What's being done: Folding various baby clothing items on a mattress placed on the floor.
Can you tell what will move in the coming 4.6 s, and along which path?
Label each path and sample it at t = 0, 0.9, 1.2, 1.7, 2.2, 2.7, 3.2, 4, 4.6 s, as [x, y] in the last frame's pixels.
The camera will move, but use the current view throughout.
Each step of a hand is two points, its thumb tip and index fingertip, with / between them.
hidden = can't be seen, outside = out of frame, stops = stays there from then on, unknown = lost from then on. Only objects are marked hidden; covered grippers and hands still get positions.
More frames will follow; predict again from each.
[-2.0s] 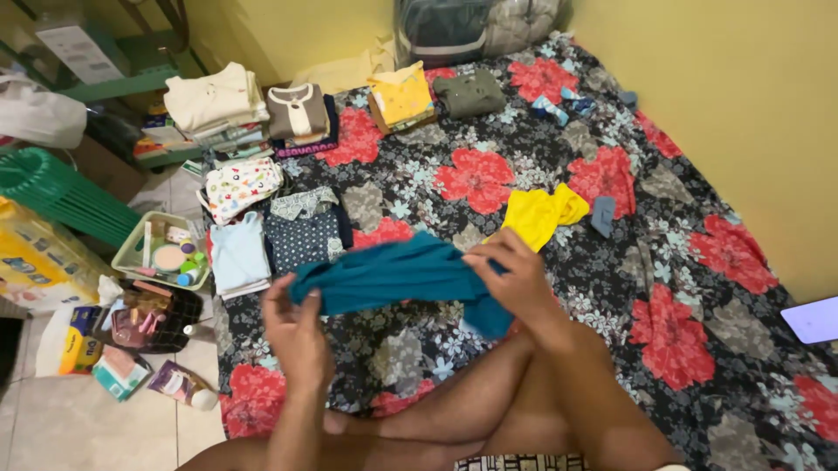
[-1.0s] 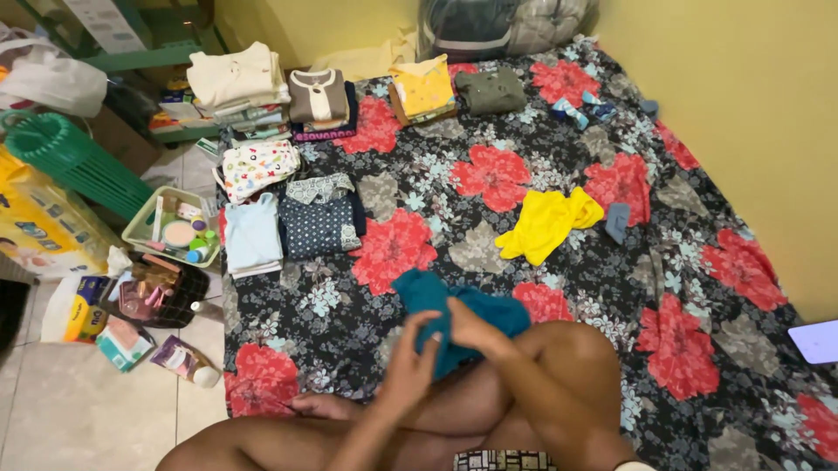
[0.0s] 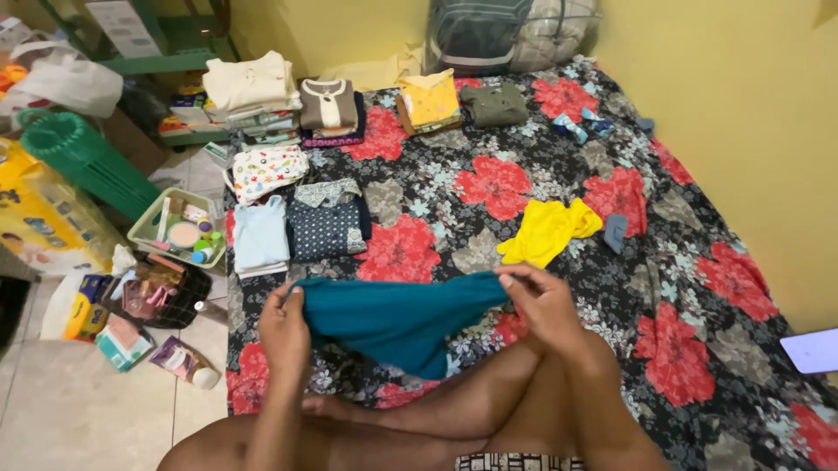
teal baby T-shirt: [401, 317] [422, 303] [405, 324] [419, 174] [393, 307] [387, 308] [383, 315] [442, 281] [416, 333]
left hand: [295, 288]/[300, 283] [335, 291]/[339, 279] [290, 288]/[287, 271] [243, 205]/[242, 189] [311, 395]/[301, 368] [332, 374]/[327, 353] [406, 331]/[428, 314] [414, 285]/[402, 266] [359, 373]/[361, 366]
right hand: [502, 282]/[495, 277] [512, 294]/[483, 265] [528, 309]/[518, 288] [602, 164]/[603, 158] [490, 380]/[481, 345] [452, 305]/[452, 297] [449, 324]/[444, 316] [504, 259]/[502, 238] [490, 334]/[488, 334]

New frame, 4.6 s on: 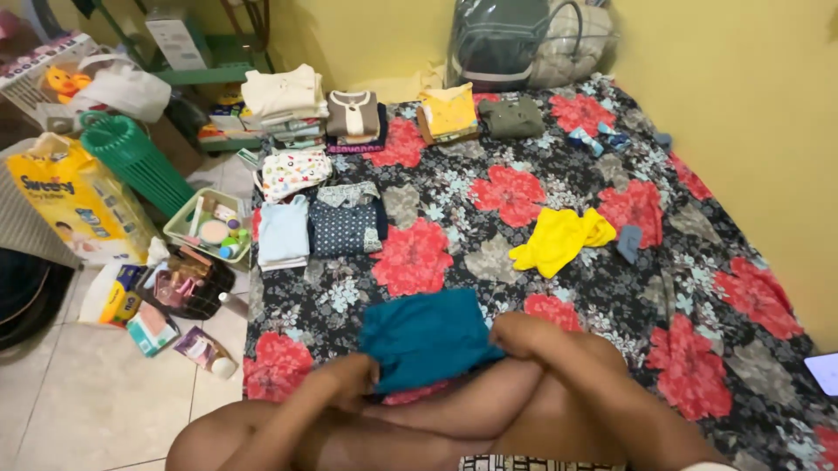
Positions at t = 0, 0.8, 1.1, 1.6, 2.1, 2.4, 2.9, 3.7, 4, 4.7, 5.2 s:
teal baby T-shirt: [427, 336] [450, 313] [432, 268] [437, 355] [422, 391] [412, 328] [413, 307] [415, 286] [424, 285] [421, 292] [420, 307]
left hand: [369, 371]/[372, 364] [346, 299]/[348, 296] [352, 322]/[354, 301] [382, 396]/[382, 384] [368, 399]/[370, 391] [311, 358]/[320, 335] [301, 319]/[298, 304] [463, 250]/[468, 211] [410, 324]/[389, 296] [350, 359]/[342, 360] [359, 369]/[347, 373]
right hand: [500, 343]/[498, 344] [555, 274]/[540, 266] [543, 306]/[525, 300] [528, 335]/[521, 330] [518, 375]/[516, 368] [513, 293]/[506, 280] [506, 262]/[500, 247] [493, 322]/[498, 306] [482, 346]/[508, 307] [505, 354]/[506, 352] [450, 265]/[455, 250]

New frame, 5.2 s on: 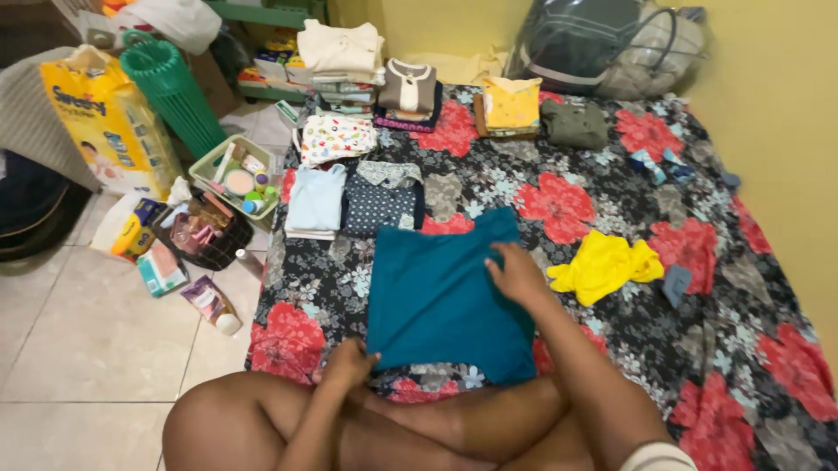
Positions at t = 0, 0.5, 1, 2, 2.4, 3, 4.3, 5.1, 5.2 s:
teal baby T-shirt: [449, 300] [452, 302] [453, 301] [471, 285] [474, 282] [479, 269] [445, 290] stops
left hand: [376, 351]/[363, 352] [390, 260]/[371, 255] [435, 226]/[422, 216] [483, 216]/[478, 207] [515, 203]/[507, 203] [504, 233]/[505, 205] [447, 289]/[452, 261] [417, 302]/[403, 270] [437, 318]/[433, 285]
right hand: [489, 263]/[495, 248] [492, 220]/[507, 218] [505, 214]/[505, 216] [504, 221]/[505, 217] [510, 220]/[515, 210] [511, 215]/[515, 207] [462, 283]/[469, 251] [441, 308]/[453, 273] [436, 320]/[441, 284]

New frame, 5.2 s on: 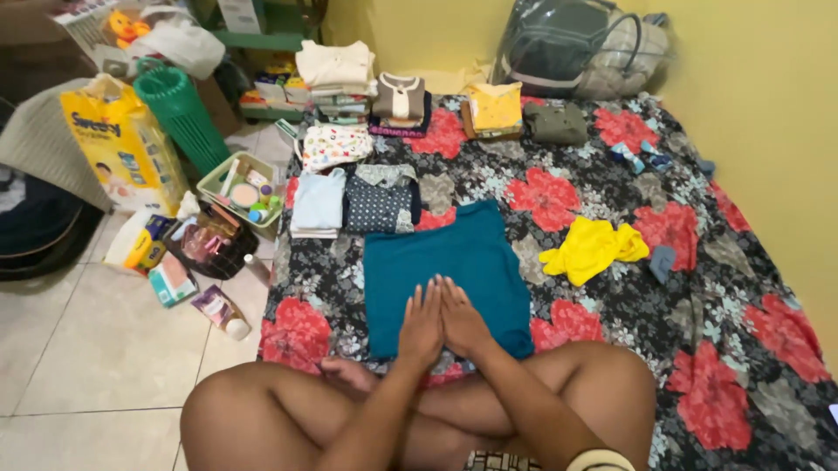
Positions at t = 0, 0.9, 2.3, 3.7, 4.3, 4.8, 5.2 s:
left hand: [437, 314]/[431, 283] [429, 335]/[428, 293] [376, 272]/[357, 248] [378, 357]/[385, 342] [376, 346]/[378, 336] [369, 295]/[368, 286] [374, 292]/[368, 285]
right hand: [436, 316]/[439, 282] [454, 323]/[455, 284] [465, 252]/[484, 226] [516, 362]/[510, 352] [528, 350]/[520, 340] [513, 271]/[507, 260] [508, 284]/[525, 265]

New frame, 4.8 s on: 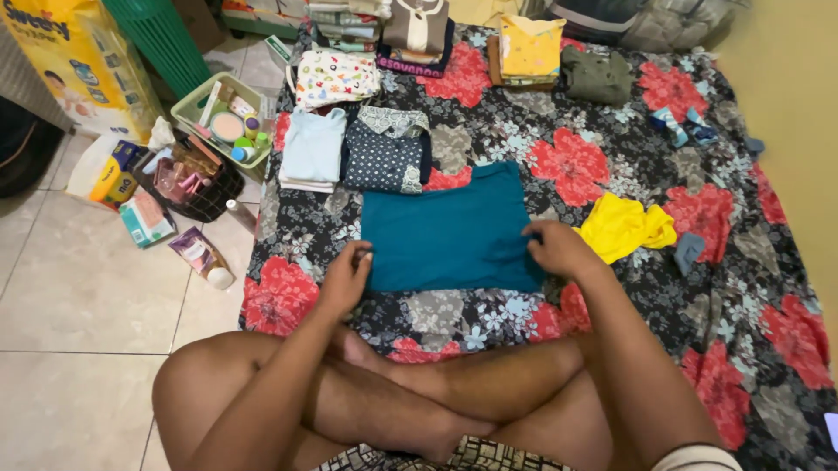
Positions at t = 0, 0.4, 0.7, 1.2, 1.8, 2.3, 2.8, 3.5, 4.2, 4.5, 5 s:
left hand: [370, 257]/[368, 246] [375, 252]/[369, 244] [371, 249]/[364, 243] [409, 254]/[400, 231] [503, 240]/[497, 234] [490, 236]/[489, 229] [470, 236]/[478, 232] [496, 247]/[497, 229] [489, 240]/[487, 231] [487, 241]/[484, 235] [497, 235]/[496, 227]
right hand: [532, 244]/[526, 231] [522, 256]/[543, 236] [526, 257]/[534, 242] [526, 262]/[519, 248] [524, 271]/[517, 250] [525, 271]/[519, 231] [524, 273]/[518, 234] [524, 253]/[532, 224] [520, 237]/[524, 230] [527, 231]/[536, 231] [521, 211]/[534, 214]

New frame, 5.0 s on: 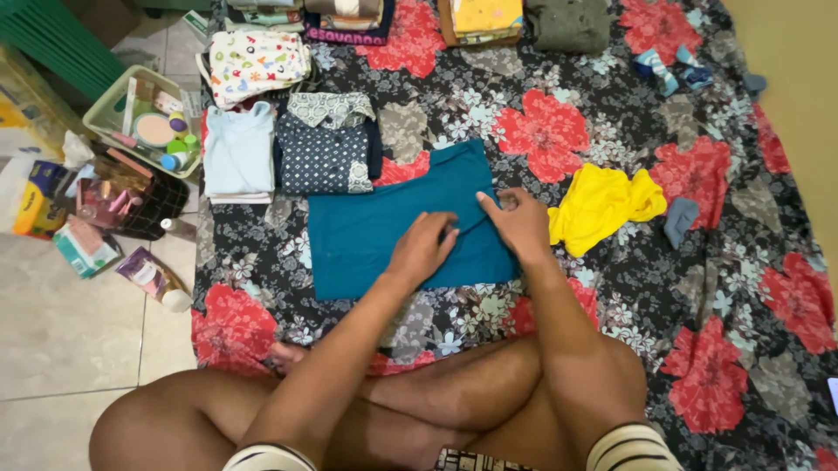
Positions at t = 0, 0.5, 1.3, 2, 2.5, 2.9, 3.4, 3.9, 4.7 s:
left hand: [456, 233]/[454, 224] [443, 226]/[439, 225] [432, 227]/[441, 222] [448, 228]/[448, 213] [378, 298]/[390, 259] [357, 302]/[347, 271] [446, 301]/[441, 261] [351, 274]/[312, 251] [326, 212]/[323, 193]
right hand: [484, 198]/[501, 199] [490, 216]/[490, 213] [495, 216]/[489, 207] [493, 226]/[490, 205] [486, 264]/[501, 206] [466, 271]/[467, 229] [462, 263]/[477, 224] [459, 263]/[475, 224] [459, 175]/[442, 145]

